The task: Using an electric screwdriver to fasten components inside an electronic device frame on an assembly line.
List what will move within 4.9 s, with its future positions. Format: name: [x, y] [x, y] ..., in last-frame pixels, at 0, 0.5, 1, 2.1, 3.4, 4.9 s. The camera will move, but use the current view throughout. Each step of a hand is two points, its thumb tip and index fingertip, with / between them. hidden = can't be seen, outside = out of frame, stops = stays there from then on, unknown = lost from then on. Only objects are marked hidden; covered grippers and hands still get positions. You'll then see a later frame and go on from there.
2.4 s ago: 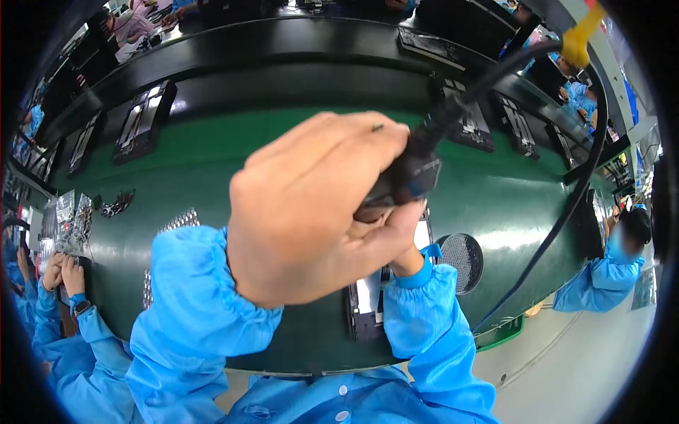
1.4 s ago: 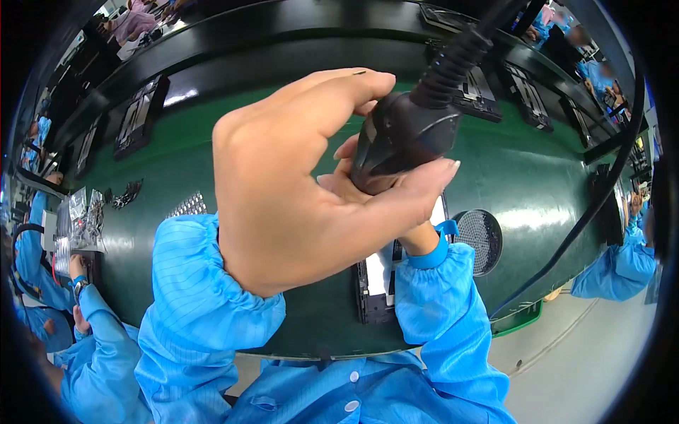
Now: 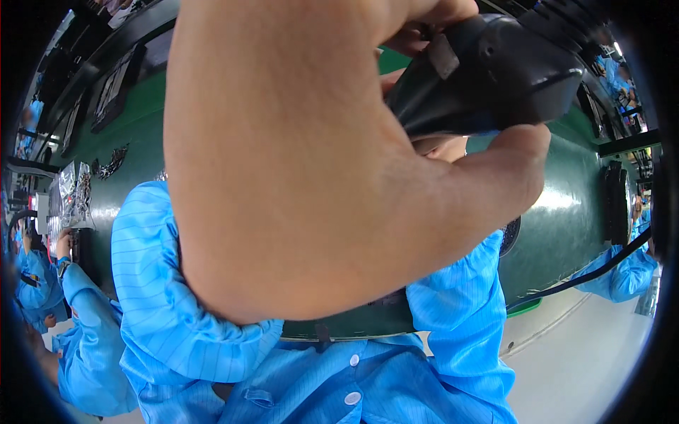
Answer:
black electric screwdriver: [477, 79] [468, 75] [600, 181] [471, 211] [593, 239] [585, 243]
black tablet frame with silver panels: [371, 250] [371, 250] [415, 203] [406, 28] [233, 30] [233, 30]
black tablet frame with silver panels: [504, 6] [504, 6] [504, 6] [504, 6] [439, 219] [428, 220]
left hand: [434, 142]/[432, 59] [434, 130]/[438, 27] [405, 324]/[415, 303] [401, 55]/[419, 37] [389, 315]/[403, 293] [347, 238]/[345, 227]
right hand: [351, 166]/[355, 141] [355, 145]/[362, 122] [533, 141]/[565, 123] [440, 265]/[437, 204] [555, 219]/[573, 213] [556, 222]/[576, 216]

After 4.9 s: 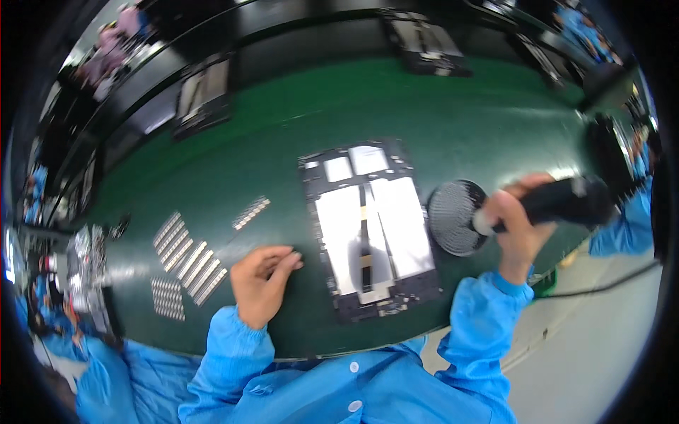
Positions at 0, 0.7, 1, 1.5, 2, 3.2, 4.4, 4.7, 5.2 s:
black electric screwdriver: [546, 204] [427, 181] [363, 148] [346, 145] [338, 152] [347, 164] [342, 157] [332, 137] [324, 140]
left hand: [292, 260]/[289, 250] [315, 212]/[314, 212] [322, 213]/[321, 213] [325, 212]/[320, 216] [325, 213]/[321, 216] [319, 238]/[314, 213] [322, 241]/[310, 227] stops
right hand: [499, 193]/[524, 177] [322, 206]/[361, 157] [281, 191]/[305, 152] [284, 184]/[303, 147] [281, 186]/[301, 150] [283, 195]/[307, 155] [276, 189]/[299, 150] [274, 175]/[290, 140] [264, 186]/[278, 154]

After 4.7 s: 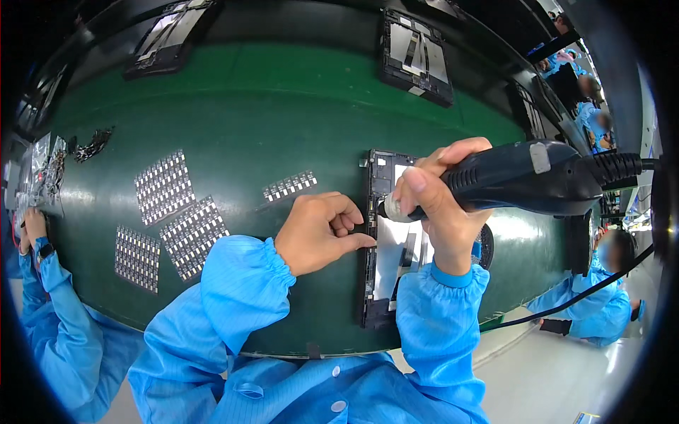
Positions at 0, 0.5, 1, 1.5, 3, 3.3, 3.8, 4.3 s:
black electric screwdriver: [499, 180] [491, 178] [548, 218] [516, 267] [506, 233] [565, 260] [555, 268] [557, 269]
black tablet frame with silver panels: [403, 240] [403, 240] [403, 240] [428, 197] [484, 93] stops
black tablet frame with silver panels: [416, 57] [416, 57] [416, 57] [416, 57] [413, 44] [457, 212] [400, 237] [416, 240]
left hand: [371, 244]/[354, 224] [369, 244]/[353, 225] [369, 272]/[361, 254] [320, 218]/[359, 209] [311, 9]/outside [355, 232]/[403, 210] [367, 324]/[382, 315] [383, 329]/[395, 310]
right hand: [406, 174]/[444, 151] [381, 177]/[419, 155] [474, 186]/[511, 174] [444, 276]/[479, 252] [487, 245]/[496, 225] [540, 240]/[549, 238] [523, 249]/[539, 246] [524, 252]/[542, 248]

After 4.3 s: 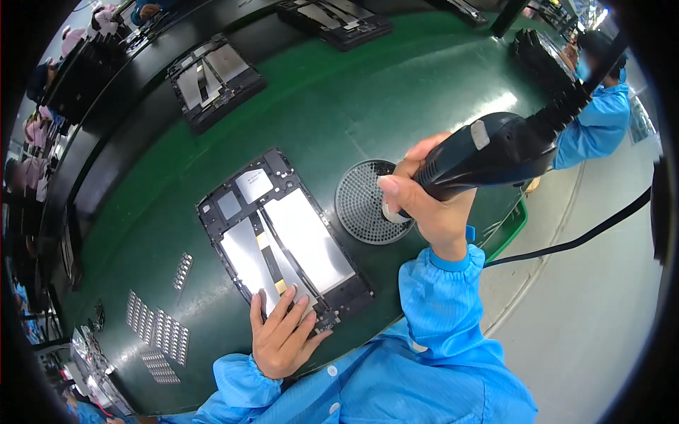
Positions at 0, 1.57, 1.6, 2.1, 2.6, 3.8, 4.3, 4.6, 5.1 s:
black electric screwdriver: [474, 159] [432, 188] [431, 190] [395, 198] [336, 237] [181, 178] [189, 209] [210, 184] [478, 154]
narrow strip of small circuit boards: [182, 270] [196, 272] [194, 269] [189, 271] hidden hidden hidden hidden hidden
left hand: [321, 337]/[308, 320] [194, 283]/[186, 275] [193, 283]/[187, 275] [194, 288]/[186, 285] [230, 249]/[229, 246] [237, 238]/[226, 238] [238, 235]/[231, 237] [238, 239]/[232, 243] [239, 256]/[234, 260]
right hand: [384, 183]/[413, 152] [336, 205]/[381, 156] [333, 208]/[378, 159] [305, 225]/[340, 172] [256, 265]/[275, 218] [161, 237]/[160, 205] [169, 259]/[157, 242] [179, 233]/[173, 197] [384, 170]/[417, 140]

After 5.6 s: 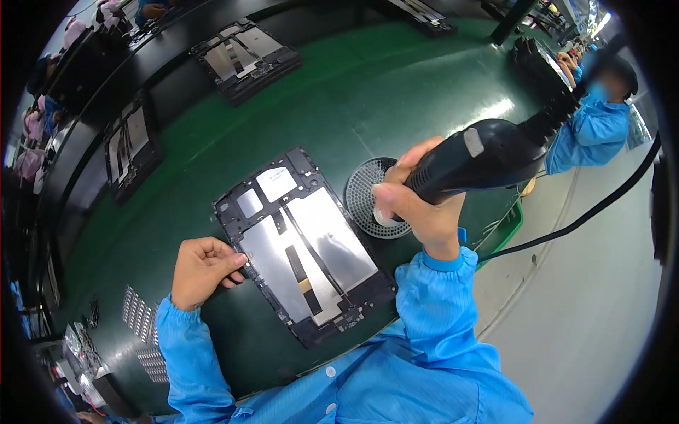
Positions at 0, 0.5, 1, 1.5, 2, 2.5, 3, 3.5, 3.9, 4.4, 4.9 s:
black electric screwdriver: [467, 164] [477, 188] [205, 182] [208, 180] [219, 213] [269, 377] outside outside [318, 207] [335, 183] [292, 199]
black tablet frame with silver panels: [302, 249] [302, 249] [302, 249] [302, 249] [302, 249] [306, 245] [306, 226] [291, 124] [247, 59] [260, 45] [260, 45]
left hand: [241, 257]/[236, 260] [243, 246]/[247, 254] [243, 243]/[246, 249] [244, 244]/[248, 250] [245, 244]/[248, 253] [246, 247]/[247, 246] [311, 334]/[317, 316] [264, 191]/[274, 173] [260, 110]/[260, 94] [216, 309]/[222, 282] [149, 226]/[149, 203]
right hand: [379, 190]/[407, 160] [384, 203]/[426, 165] [176, 255]/[175, 215] [182, 244]/[183, 206] [188, 257]/[181, 233] [251, 358]/[256, 309] unknown

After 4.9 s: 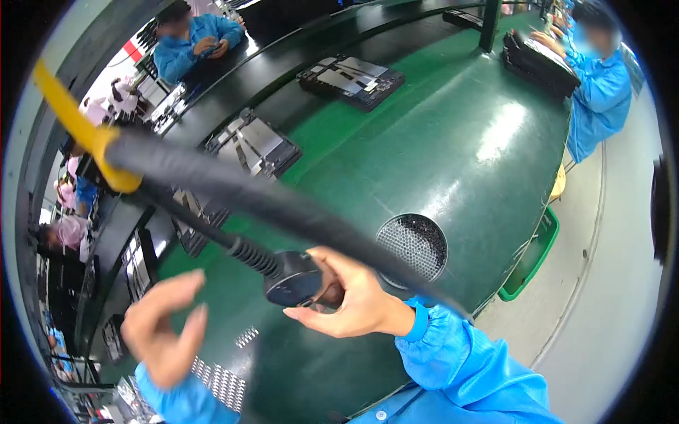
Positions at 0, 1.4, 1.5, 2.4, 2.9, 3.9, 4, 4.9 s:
black electric screwdriver: [300, 281] [458, 153] [466, 156] [488, 145] [514, 141] [517, 180] [512, 186] [341, 174]
black tablet frame with silver panels: [196, 217] [331, 303] [338, 302] [368, 267] [370, 263] [335, 291] stops
narrow strip of small circuit boards: [247, 337] [247, 337] [247, 337] [247, 337] [247, 337] [302, 321] [301, 322] hidden
left hand: [194, 312]/[192, 296] [315, 398]/[310, 365] [344, 387]/[337, 369] [406, 358]/[388, 331] [428, 341]/[411, 318] [280, 339]/[273, 333] [280, 340]/[274, 335] [304, 280]/[303, 277]
right hand: [294, 310]/[298, 267] [389, 224]/[408, 187] [400, 220]/[417, 184] [430, 183]/[440, 158] [462, 160]/[476, 125] [431, 217]/[458, 149] [417, 236]/[445, 161] [286, 250]/[283, 216]

